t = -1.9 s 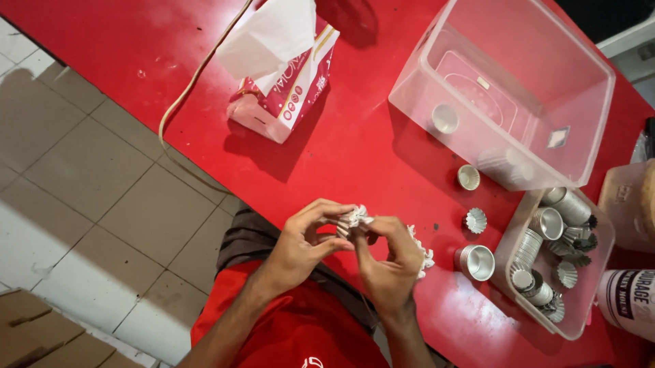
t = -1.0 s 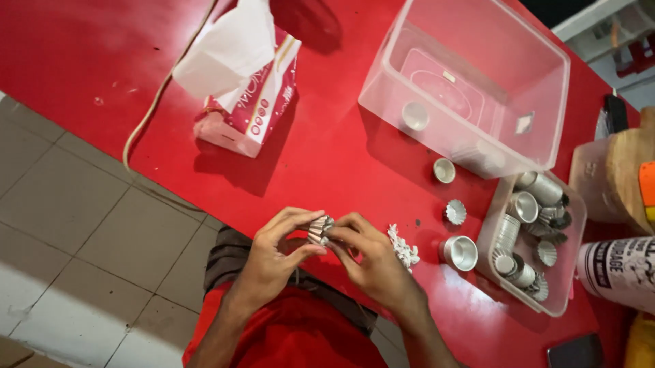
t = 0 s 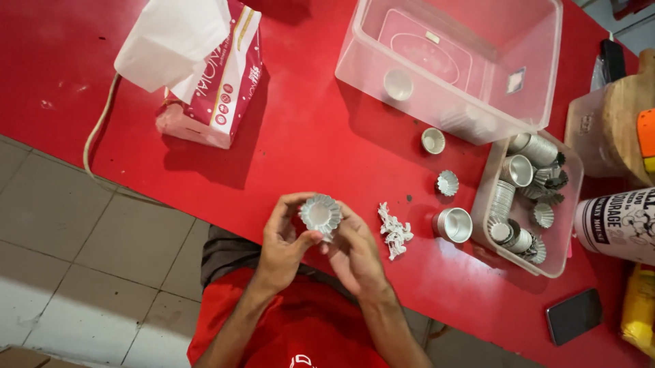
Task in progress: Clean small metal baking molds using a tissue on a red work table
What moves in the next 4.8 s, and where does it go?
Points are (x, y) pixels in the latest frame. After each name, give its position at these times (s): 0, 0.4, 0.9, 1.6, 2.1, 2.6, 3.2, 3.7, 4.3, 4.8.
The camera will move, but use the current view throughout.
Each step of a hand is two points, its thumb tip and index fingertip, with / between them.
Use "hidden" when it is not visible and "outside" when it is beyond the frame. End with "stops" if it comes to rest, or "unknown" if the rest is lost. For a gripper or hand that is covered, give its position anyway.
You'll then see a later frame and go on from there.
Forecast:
fluted metal baking mold: (319, 215) (330, 218) (326, 213) (295, 196) (313, 207) (308, 200) (334, 218) (323, 211) (319, 224) (330, 218)
crumpled white tissue wad: (329, 236) (348, 209) (358, 211) (327, 238) (332, 204) (349, 208) (347, 207) (382, 208) (322, 212) (325, 209)
left hand: (322, 233)/(312, 194) (340, 241)/(332, 196) (334, 235)/(325, 191) (298, 212)/(294, 174) (322, 226)/(311, 185) (318, 217)/(306, 179) (338, 230)/(338, 201) (315, 223)/(326, 196) (302, 223)/(316, 199) (318, 216)/(317, 192)
right hand: (332, 221)/(322, 204) (349, 216)/(342, 205) (360, 216)/(362, 209) (340, 232)/(332, 232) (332, 209)/(334, 208) (352, 214)/(350, 203) (354, 225)/(351, 212) (384, 210)/(387, 195) (332, 226)/(315, 215) (339, 218)/(326, 200)

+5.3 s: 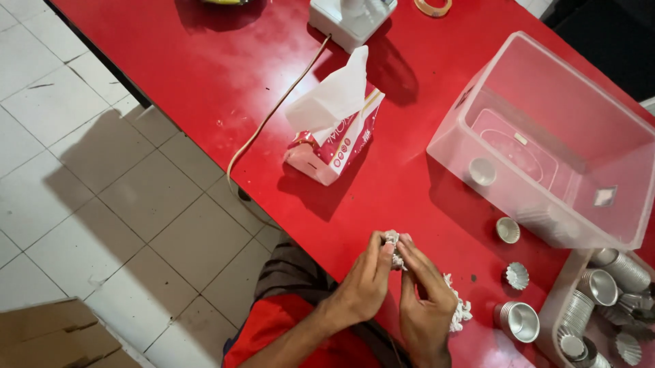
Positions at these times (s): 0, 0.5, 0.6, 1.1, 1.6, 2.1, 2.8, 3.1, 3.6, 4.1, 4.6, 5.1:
fluted metal baking mold: (392, 256) (386, 250) (387, 250) (389, 247) (385, 240) (385, 252) (391, 246) (405, 254) (410, 259) (413, 255) (398, 236) (402, 245)
crumpled white tissue wad: (393, 242) (391, 243) (392, 243) (403, 249) (390, 266) (391, 256) (414, 251) (411, 250) (414, 252) (420, 246) (414, 266) (412, 253)
left hand: (391, 246)/(397, 251) (391, 245)/(395, 243) (393, 244)/(394, 245) (400, 245)/(390, 231) (369, 225)/(384, 239) (379, 255)/(377, 233) (386, 244)/(395, 244) (400, 262)/(407, 237) (411, 274)/(412, 244) (408, 268)/(414, 239) (399, 252)/(395, 220) (402, 260)/(400, 230)
right hand: (405, 267)/(399, 244) (398, 263)/(398, 242) (396, 265)/(400, 244) (404, 254)/(398, 238) (393, 280)/(393, 272) (398, 258)/(390, 240) (422, 267)/(416, 250) (413, 267)/(413, 248) (421, 264)/(419, 255) (423, 263)/(423, 250) (414, 275)/(419, 263) (408, 270)/(414, 256)

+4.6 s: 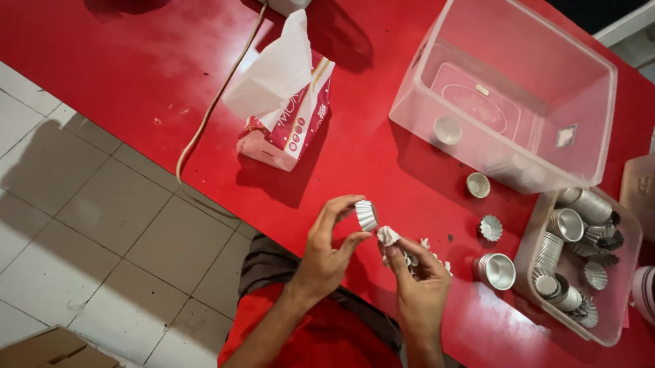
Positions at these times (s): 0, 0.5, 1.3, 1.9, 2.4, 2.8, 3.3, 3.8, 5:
fluted metal baking mold: (365, 215) (371, 224) (372, 230) (360, 216) (356, 220) (364, 223) (366, 229) (369, 231) hidden
crumpled white tissue wad: (389, 239) (382, 230) (386, 233) (389, 242) (424, 244) (427, 245) (452, 244) (443, 247) (374, 241)
left hand: (368, 231)/(360, 198) (373, 239)/(368, 208) (361, 242)/(371, 210) (353, 232)/(353, 200) (349, 232)/(347, 205) (355, 233)/(358, 204) (353, 234)/(364, 211) (356, 241)/(365, 211) (371, 234)/(374, 204)
right hand: (390, 248)/(394, 235) (381, 247)/(384, 233) (390, 252)/(393, 232) (386, 255)/(391, 241) (420, 249)/(419, 228) (421, 259)/(425, 228) (449, 251)/(458, 239) (443, 259)/(451, 247) (380, 240)/(363, 210)

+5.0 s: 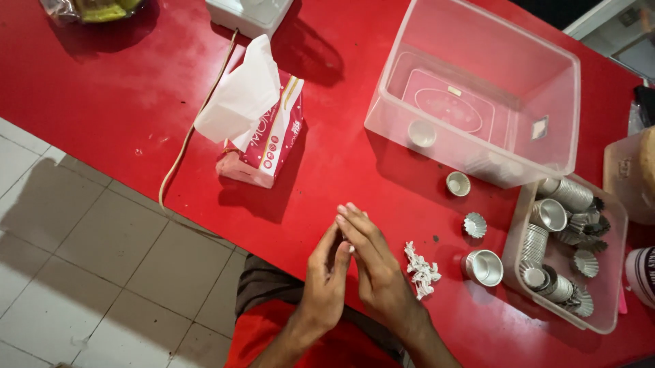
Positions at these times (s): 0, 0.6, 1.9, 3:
fluted metal baking mold: hidden (343, 247) (331, 234) (325, 226)
crumpled white tissue wad: (351, 248) (341, 233) (343, 219) (357, 240)
left hand: (348, 242)/(351, 213) (339, 242)/(353, 231) (311, 211)/(343, 220) (294, 224)/(327, 211)
right hand: (356, 248)/(337, 219) (345, 234)/(325, 223) (351, 221)/(330, 205) (354, 243)/(350, 231)

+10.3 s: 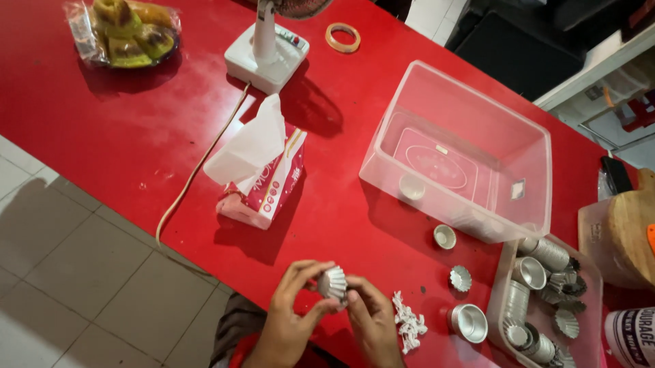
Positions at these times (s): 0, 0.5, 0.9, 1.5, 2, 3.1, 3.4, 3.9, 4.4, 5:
fluted metal baking mold: (333, 283) (332, 271) (326, 276) (330, 278) (325, 269) (343, 306) (318, 278) (353, 307) (332, 300) (343, 302)
crumpled white tissue wad: hidden (359, 269) (362, 272) (350, 298) (383, 291) (347, 302) (354, 314) (362, 305) (364, 311) (350, 322)
left hand: (338, 299)/(333, 266) (326, 281)/(341, 260) (311, 280)/(334, 255) (321, 291)/(328, 259) (312, 284)/(322, 250) (340, 319)/(348, 291) (320, 300)/(317, 267) (354, 325)/(356, 292) (333, 320)/(331, 285) (343, 322)/(335, 290)
right hand: (348, 295)/(340, 284) (361, 277)/(369, 274) (364, 277)/(367, 269) (353, 300)/(357, 288) (385, 296)/(389, 284) (342, 310)/(335, 299) (357, 313)/(355, 306) (358, 313)/(356, 304) (366, 315)/(364, 309) (353, 316)/(350, 301)

